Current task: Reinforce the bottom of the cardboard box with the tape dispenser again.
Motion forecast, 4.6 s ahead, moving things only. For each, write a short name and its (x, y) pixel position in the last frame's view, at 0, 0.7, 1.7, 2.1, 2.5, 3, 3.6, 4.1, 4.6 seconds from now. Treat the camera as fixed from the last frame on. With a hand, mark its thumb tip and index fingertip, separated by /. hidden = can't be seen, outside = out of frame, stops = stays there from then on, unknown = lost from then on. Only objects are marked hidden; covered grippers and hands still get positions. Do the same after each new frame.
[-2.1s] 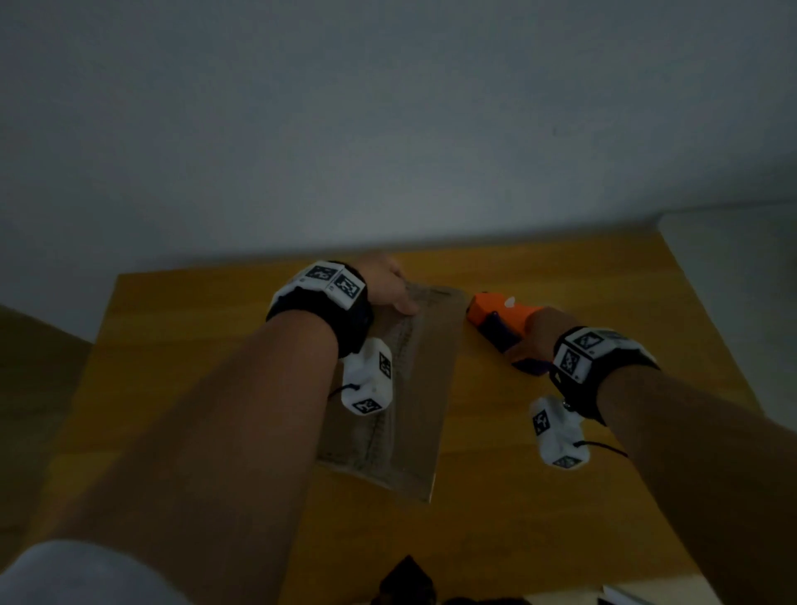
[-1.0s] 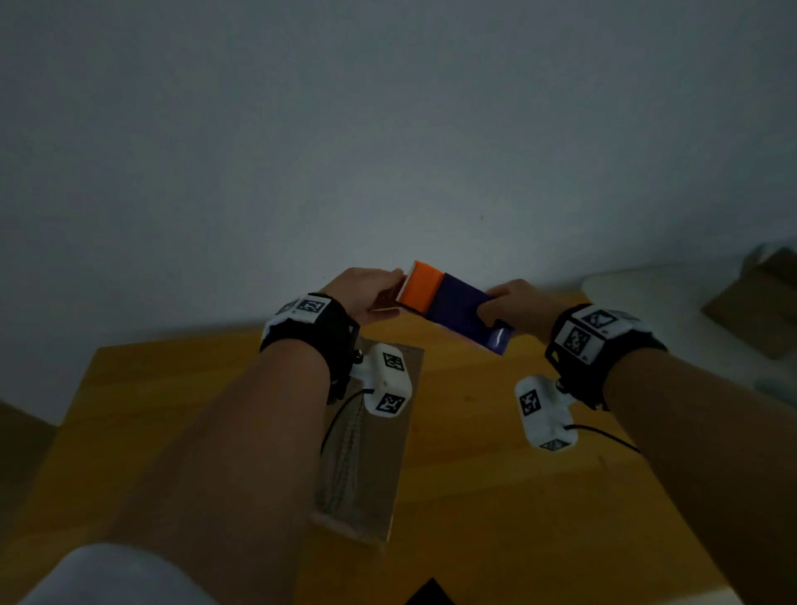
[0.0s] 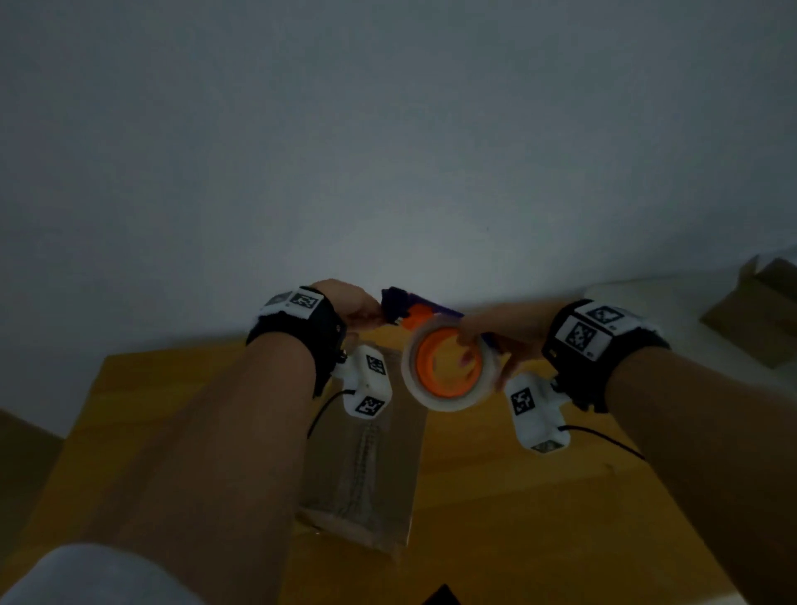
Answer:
orange and blue tape dispenser: (442, 341) (399, 346) (453, 325) (450, 319) (451, 320) (447, 318) (443, 319) (443, 320) (455, 326)
left hand: (375, 294)/(376, 305) (333, 337)/(331, 333) (322, 342)/(319, 345) (326, 338)/(312, 333) (325, 341)/(296, 351) (327, 338)/(300, 351) (323, 332)/(307, 332) (368, 343)/(349, 350) (366, 343)/(348, 350)
right hand: (455, 347)/(452, 345) (413, 348)/(425, 347) (467, 341)/(477, 311) (454, 335)/(469, 301) (458, 337)/(477, 306) (460, 331)/(477, 299) (448, 337)/(457, 299) (447, 340)/(458, 300) (469, 343)/(472, 304)

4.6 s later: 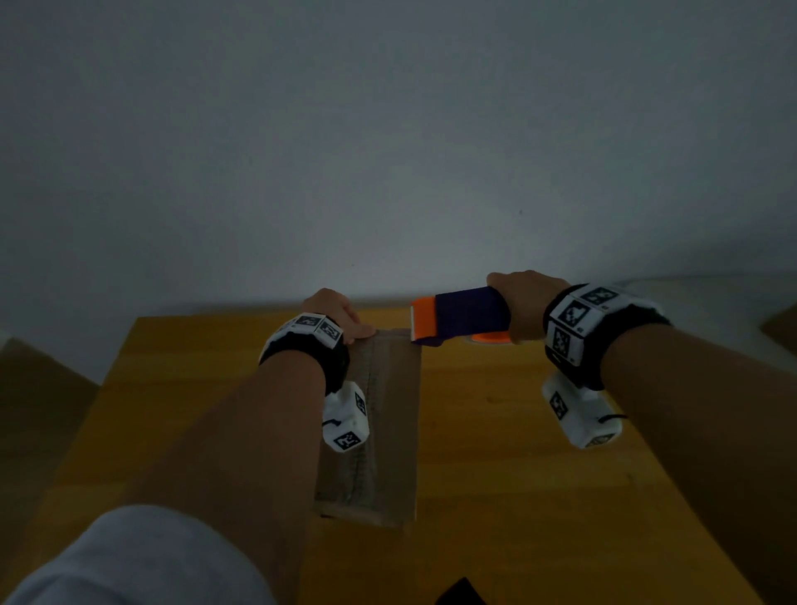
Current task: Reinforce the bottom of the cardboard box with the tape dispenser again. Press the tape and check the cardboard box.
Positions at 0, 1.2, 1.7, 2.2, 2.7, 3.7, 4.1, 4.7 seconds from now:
orange and blue tape dispenser: (471, 316) (474, 328) (457, 341) (440, 353) (452, 336) (401, 389) stops
left hand: (378, 326)/(359, 332) (378, 327)/(359, 336) (382, 329)/(361, 335) (380, 330)/(362, 336) (362, 313)/(352, 319) (361, 322)/(359, 319) (369, 325)/(370, 323) (353, 329)/(353, 328)

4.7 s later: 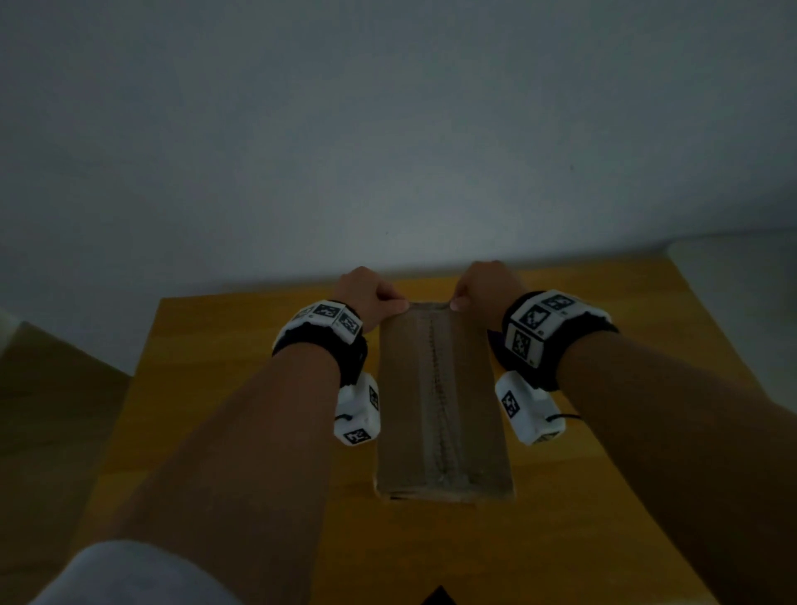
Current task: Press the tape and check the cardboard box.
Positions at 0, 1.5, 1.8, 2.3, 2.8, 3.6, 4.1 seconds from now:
brown cardboard box: (440, 397) (437, 404) (427, 352) (429, 351) (430, 342) (424, 295) (419, 270)
left hand: (407, 299)/(403, 299) (394, 340)/(374, 319) (355, 317)/(323, 312) (342, 304)/(342, 307) (364, 318)/(333, 284) (348, 303)/(351, 289) (346, 266)/(344, 247)
right hand: (450, 296)/(458, 302) (467, 312)/(504, 324) (500, 308)/(527, 324) (502, 328)/(523, 330) (505, 328)/(524, 333) (505, 284)/(509, 288) (496, 271)/(486, 274)

